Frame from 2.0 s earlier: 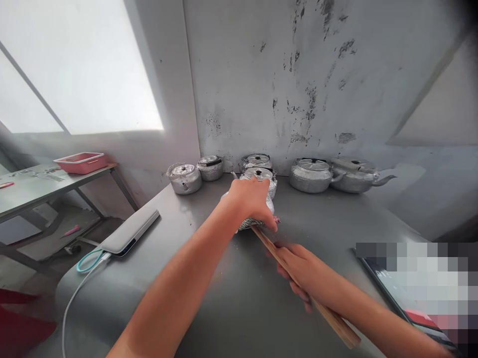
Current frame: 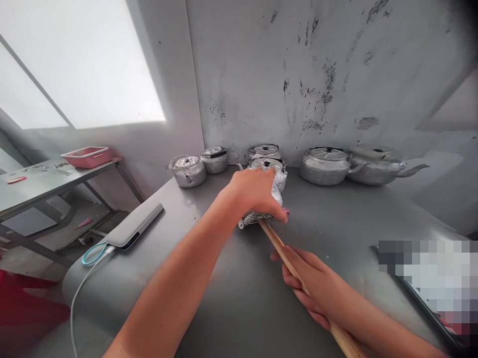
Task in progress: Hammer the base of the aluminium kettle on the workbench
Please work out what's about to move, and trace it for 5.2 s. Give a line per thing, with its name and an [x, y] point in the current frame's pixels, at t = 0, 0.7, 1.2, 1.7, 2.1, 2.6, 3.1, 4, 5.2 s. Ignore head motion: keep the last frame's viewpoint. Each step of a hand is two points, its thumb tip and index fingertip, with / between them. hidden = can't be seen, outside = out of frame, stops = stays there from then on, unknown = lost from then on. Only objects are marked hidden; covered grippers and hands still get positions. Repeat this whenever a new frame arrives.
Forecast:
right hand: [284, 244]/[276, 254] [282, 254]/[293, 281] [284, 256]/[297, 281] [283, 253]/[283, 271] [282, 252]/[274, 262] [284, 250]/[275, 259] [283, 250]/[277, 258] [284, 250]/[276, 257] [282, 254]/[285, 275]

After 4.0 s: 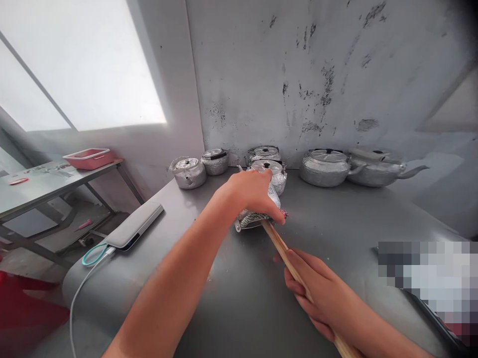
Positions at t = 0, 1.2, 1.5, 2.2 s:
long wooden stick: [298, 277] [294, 270] stops
right hand: [284, 251]/[276, 259] [282, 255]/[285, 276] stops

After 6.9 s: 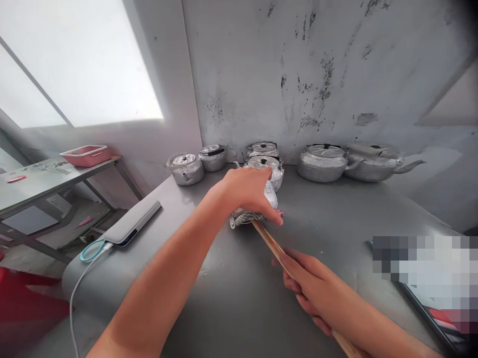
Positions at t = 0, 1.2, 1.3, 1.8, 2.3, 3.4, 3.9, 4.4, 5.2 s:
long wooden stick: [294, 272] [291, 269] [291, 269] [292, 268] [290, 267] [290, 265] stops
right hand: [280, 252]/[276, 266] [281, 255]/[284, 278] [281, 254]/[275, 266] [283, 254]/[273, 259] [283, 254]/[268, 248] [283, 259]/[276, 268] [284, 253]/[277, 269] stops

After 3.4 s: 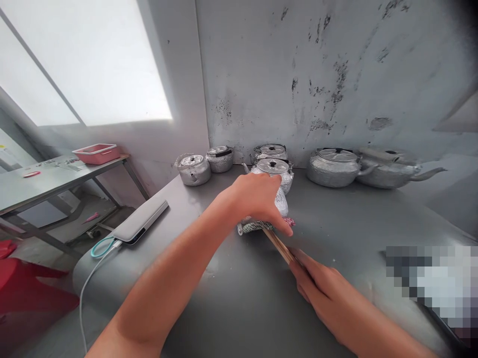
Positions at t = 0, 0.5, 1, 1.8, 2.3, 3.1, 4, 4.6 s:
left hand: [292, 236]/[278, 191] [292, 236]/[276, 194] [292, 235]/[277, 194] [292, 234]/[279, 190] [293, 235]/[278, 192] [294, 230]/[279, 193] [296, 229]/[278, 193] [297, 226]/[279, 190]
right hand: [294, 266]/[285, 275] [296, 260]/[288, 276] [291, 262]/[289, 279] [290, 259]/[289, 278] [290, 260]/[292, 283] [288, 254]/[285, 275] [288, 251]/[283, 271] [289, 251]/[282, 269]

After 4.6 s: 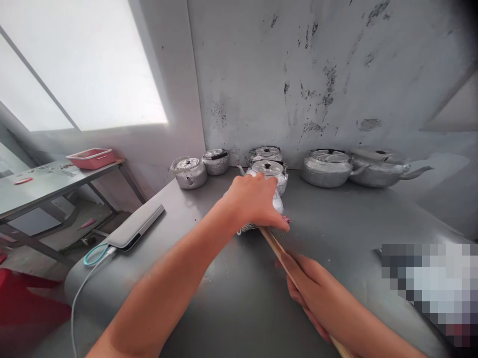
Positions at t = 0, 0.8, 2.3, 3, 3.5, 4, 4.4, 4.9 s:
long wooden stick: [296, 278] [295, 275] [290, 264] [293, 264] [294, 264] [292, 271] stops
left hand: [291, 227]/[273, 191] [293, 227]/[274, 190] [284, 212]/[266, 181] [284, 212]/[266, 182] [285, 214]/[267, 185] [289, 217]/[271, 184] [293, 224]/[274, 186] [293, 224]/[274, 186]
right hand: [284, 252]/[278, 270] [283, 255]/[281, 276] [284, 256]/[288, 278] [283, 254]/[289, 277] [283, 254]/[286, 276] [282, 261]/[289, 283] [280, 255]/[282, 279] [283, 255]/[283, 280]

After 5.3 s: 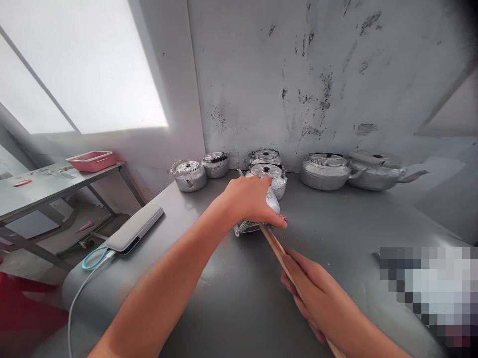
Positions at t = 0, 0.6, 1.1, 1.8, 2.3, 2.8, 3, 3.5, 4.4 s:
left hand: [289, 226]/[272, 189] [288, 224]/[272, 189] [289, 225]/[271, 188] [288, 224]/[270, 187] [290, 226]/[271, 190] [292, 236]/[273, 195] [291, 232]/[273, 194] stops
right hand: [279, 256]/[282, 280] [280, 256]/[277, 274] [281, 255]/[274, 265] [285, 250]/[281, 272] [281, 262]/[277, 278] [281, 255]/[283, 284] [281, 254]/[281, 276] [283, 256]/[277, 270] [282, 253]/[275, 269]

